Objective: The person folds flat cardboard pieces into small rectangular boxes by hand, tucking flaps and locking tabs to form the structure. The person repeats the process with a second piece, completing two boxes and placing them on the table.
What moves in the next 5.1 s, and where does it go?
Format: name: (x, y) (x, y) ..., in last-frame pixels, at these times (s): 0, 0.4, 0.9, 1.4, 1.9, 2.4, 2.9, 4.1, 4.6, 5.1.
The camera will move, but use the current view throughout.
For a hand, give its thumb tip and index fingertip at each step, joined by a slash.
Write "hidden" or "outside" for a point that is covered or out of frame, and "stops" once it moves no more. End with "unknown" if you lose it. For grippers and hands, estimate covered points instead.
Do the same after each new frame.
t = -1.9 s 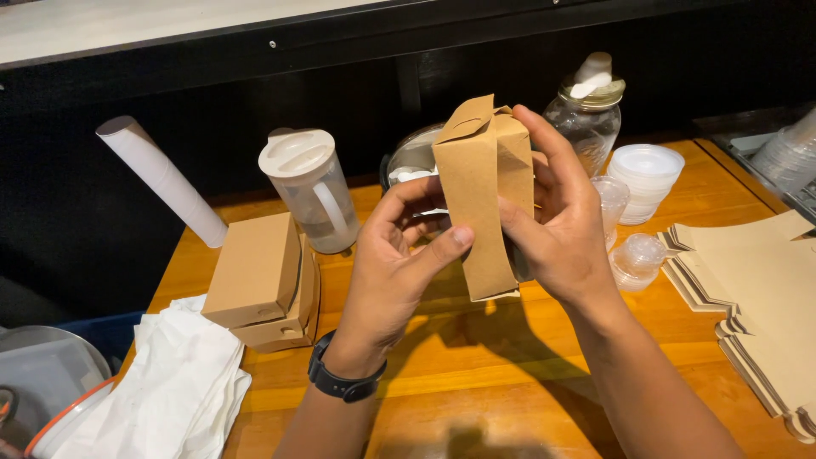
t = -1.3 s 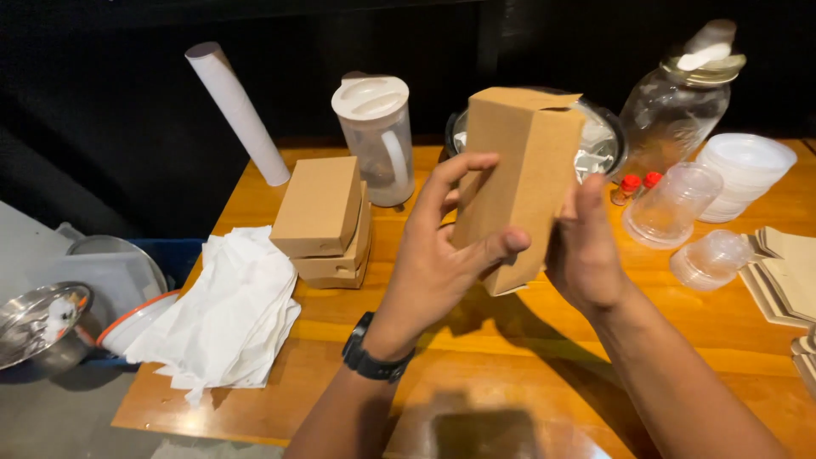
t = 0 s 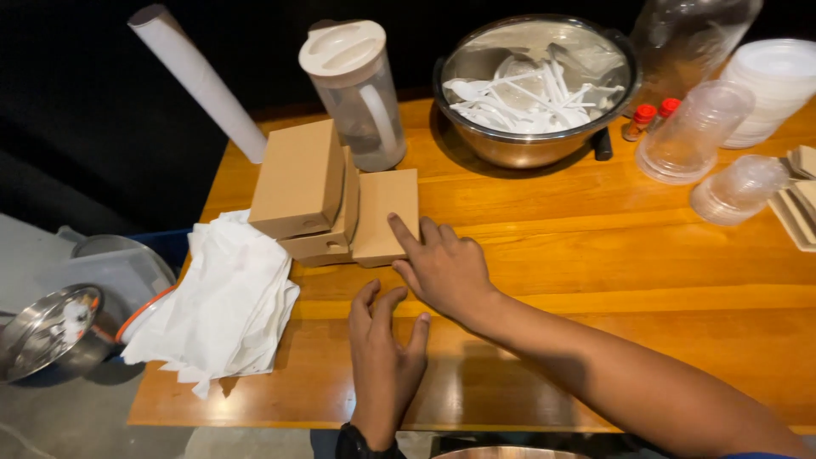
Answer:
foldable cardboard box blank: outside outside outside outside outside outside outside (744, 248) hidden hidden
left hand: (422, 318)/(403, 291) (477, 331)/(474, 323) (603, 259)/(583, 258) (593, 262)/(582, 259) (593, 260)/(582, 258) (595, 259)/(586, 253) (594, 257)/(585, 251) (570, 149)/(553, 131) (588, 127)/(577, 135) (589, 108)/(574, 95)
right hand: (395, 263)/(393, 215) (480, 330)/(485, 289) outside outside outside outside outside (601, 70)/(627, 74) (697, 82)/(707, 36) (661, 77)/(712, 0)

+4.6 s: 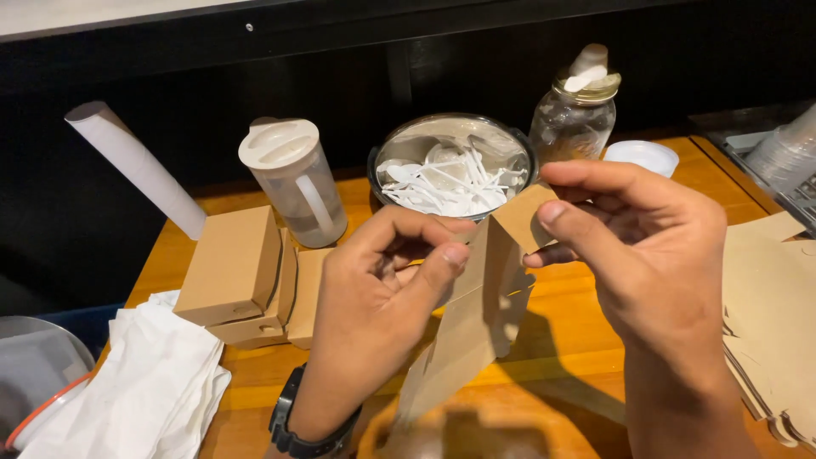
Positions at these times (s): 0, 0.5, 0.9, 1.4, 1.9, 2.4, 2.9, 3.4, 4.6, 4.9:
foldable cardboard box blank: (478, 293) (492, 257) (487, 251) (477, 272) (509, 258) (480, 245) (460, 260) (453, 228) (458, 248) (464, 233)
left hand: (460, 246)/(455, 250) (461, 230)/(454, 214) (449, 210)/(453, 217) (453, 209)/(451, 212) (469, 215)/(462, 215) (451, 207)/(457, 215) (446, 207)/(450, 215) (455, 214)/(456, 225) (440, 203)/(443, 211) (458, 213)/(459, 194)
right hand: (541, 208)/(544, 174) (516, 202)/(544, 149) (500, 198)/(548, 132) (479, 212)/(544, 134) (480, 216)/(536, 136) (477, 206)/(519, 150) (459, 213)/(531, 145) (469, 209)/(531, 184) (463, 210)/(520, 156) (479, 204)/(521, 164)

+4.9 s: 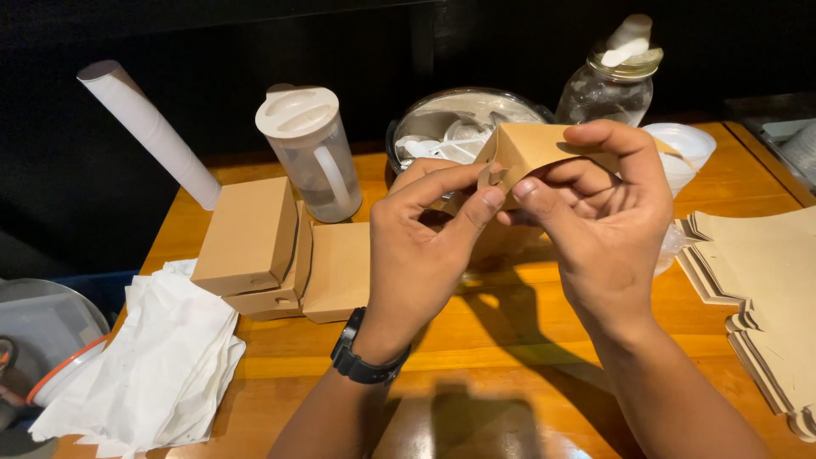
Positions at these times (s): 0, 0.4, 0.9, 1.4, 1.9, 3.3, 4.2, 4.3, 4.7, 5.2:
foldable cardboard box blank: (516, 210) (519, 240) (520, 264) (531, 273) (560, 291) (519, 298) (509, 256) (526, 240) (567, 215) (479, 198)
left hand: (502, 190)/(502, 170) (510, 215)/(509, 190) (503, 217)/(521, 160) (496, 230)/(536, 159) (492, 200)/(541, 190) (471, 203)/(512, 166) (410, 164)/(425, 163) (401, 159)/(421, 158) (478, 191)/(510, 210) (470, 177)/(471, 169)
right hand: (521, 182)/(570, 140) (524, 185)/(588, 110) (515, 200)/(548, 131) (529, 214)/(529, 139) (525, 205)/(563, 134) (498, 204)/(554, 158) (667, 137)/(713, 80) (629, 153)/(644, 97) (609, 171)/(628, 147) (529, 229)/(537, 219)

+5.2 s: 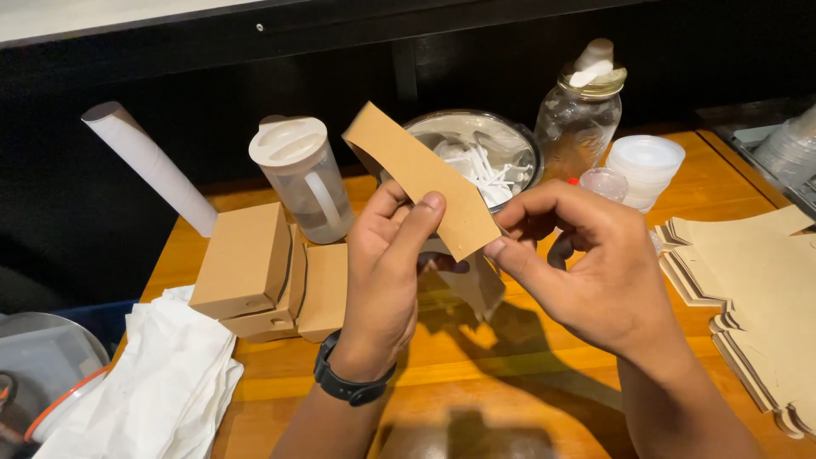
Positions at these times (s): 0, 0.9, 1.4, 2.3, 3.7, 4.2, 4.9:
foldable cardboard box blank: (446, 217) (461, 264) (469, 269) (468, 255) (458, 269) (444, 274) (462, 275)
left hand: (436, 198)/(439, 190) (472, 215)/(468, 216) (478, 222)/(474, 217) (471, 216)/(486, 202) (456, 210)/(458, 216) (442, 207)/(434, 201) (417, 199)/(439, 185)
right hand: (493, 243)/(500, 234) (490, 222)/(518, 175) (500, 206)/(532, 169) (496, 203)/(540, 166) (465, 224)/(477, 204) (473, 238)/(483, 202) (481, 229)/(462, 203)

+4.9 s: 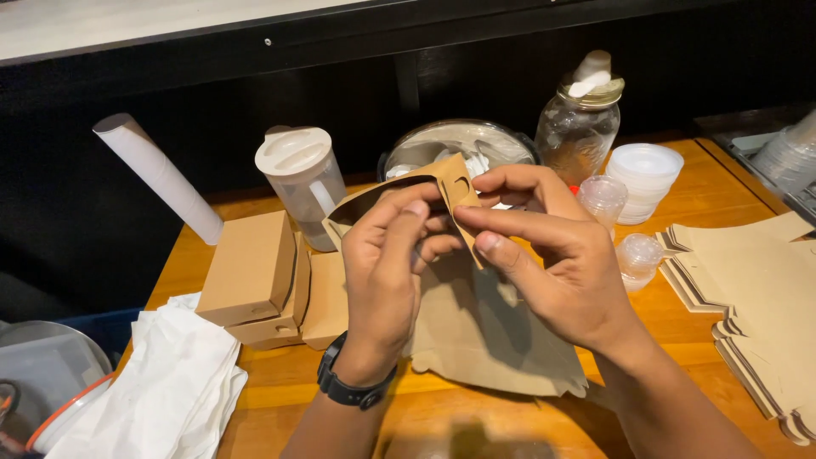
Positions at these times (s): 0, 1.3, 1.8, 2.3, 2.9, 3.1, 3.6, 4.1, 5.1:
foldable cardboard box blank: (465, 280) (440, 280) (460, 256) (502, 264) (457, 208) (443, 235) (431, 230) (412, 224) (417, 230)
left hand: (421, 206)/(442, 193) (432, 218)/(422, 217) (423, 205)/(398, 192) (491, 255)/(502, 230) (505, 238)/(495, 198) (499, 236)/(491, 203) (487, 231)/(490, 218) (474, 239)/(464, 224) (471, 247)/(469, 228)
right hand: (483, 236)/(464, 210) (457, 259)/(465, 230) (445, 329)/(421, 296) (521, 217)/(520, 209) (538, 219)/(520, 204) (528, 214)/(510, 223) (508, 223)/(484, 210) (495, 218)/(534, 172) (511, 206)/(554, 161)

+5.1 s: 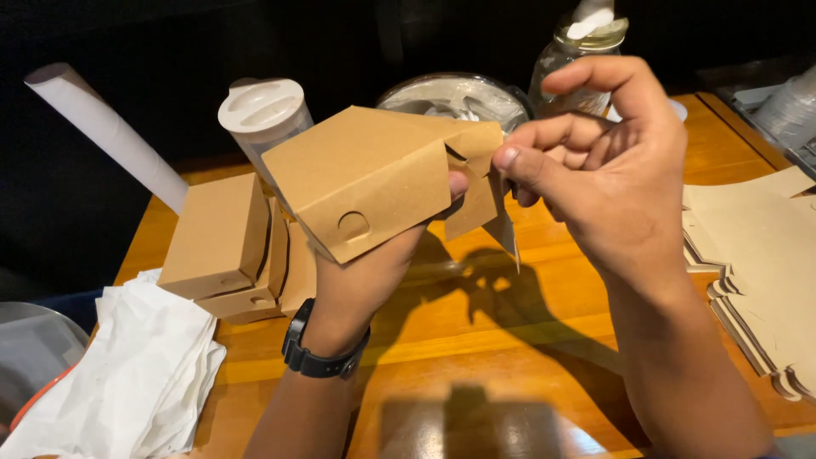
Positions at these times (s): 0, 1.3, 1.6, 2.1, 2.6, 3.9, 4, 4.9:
foldable cardboard box blank: (389, 179) (368, 163) (367, 171) (359, 169) (358, 175) (459, 166) (481, 229) (528, 253)
left hand: (453, 197)/(450, 174) (417, 147)/(412, 173) (425, 148)/(416, 126) (428, 159)/(417, 129) (440, 166)/(435, 157) (473, 194)/(483, 191) (478, 213)/(493, 204) (472, 197)/(480, 175)
right hand: (499, 149)/(551, 90) (483, 189)/(505, 211) (481, 160)/(506, 175) (486, 163)/(489, 155) (475, 170)/(487, 173) (496, 148)/(541, 17) (507, 171)/(464, 113) (540, 154)/(532, 166)

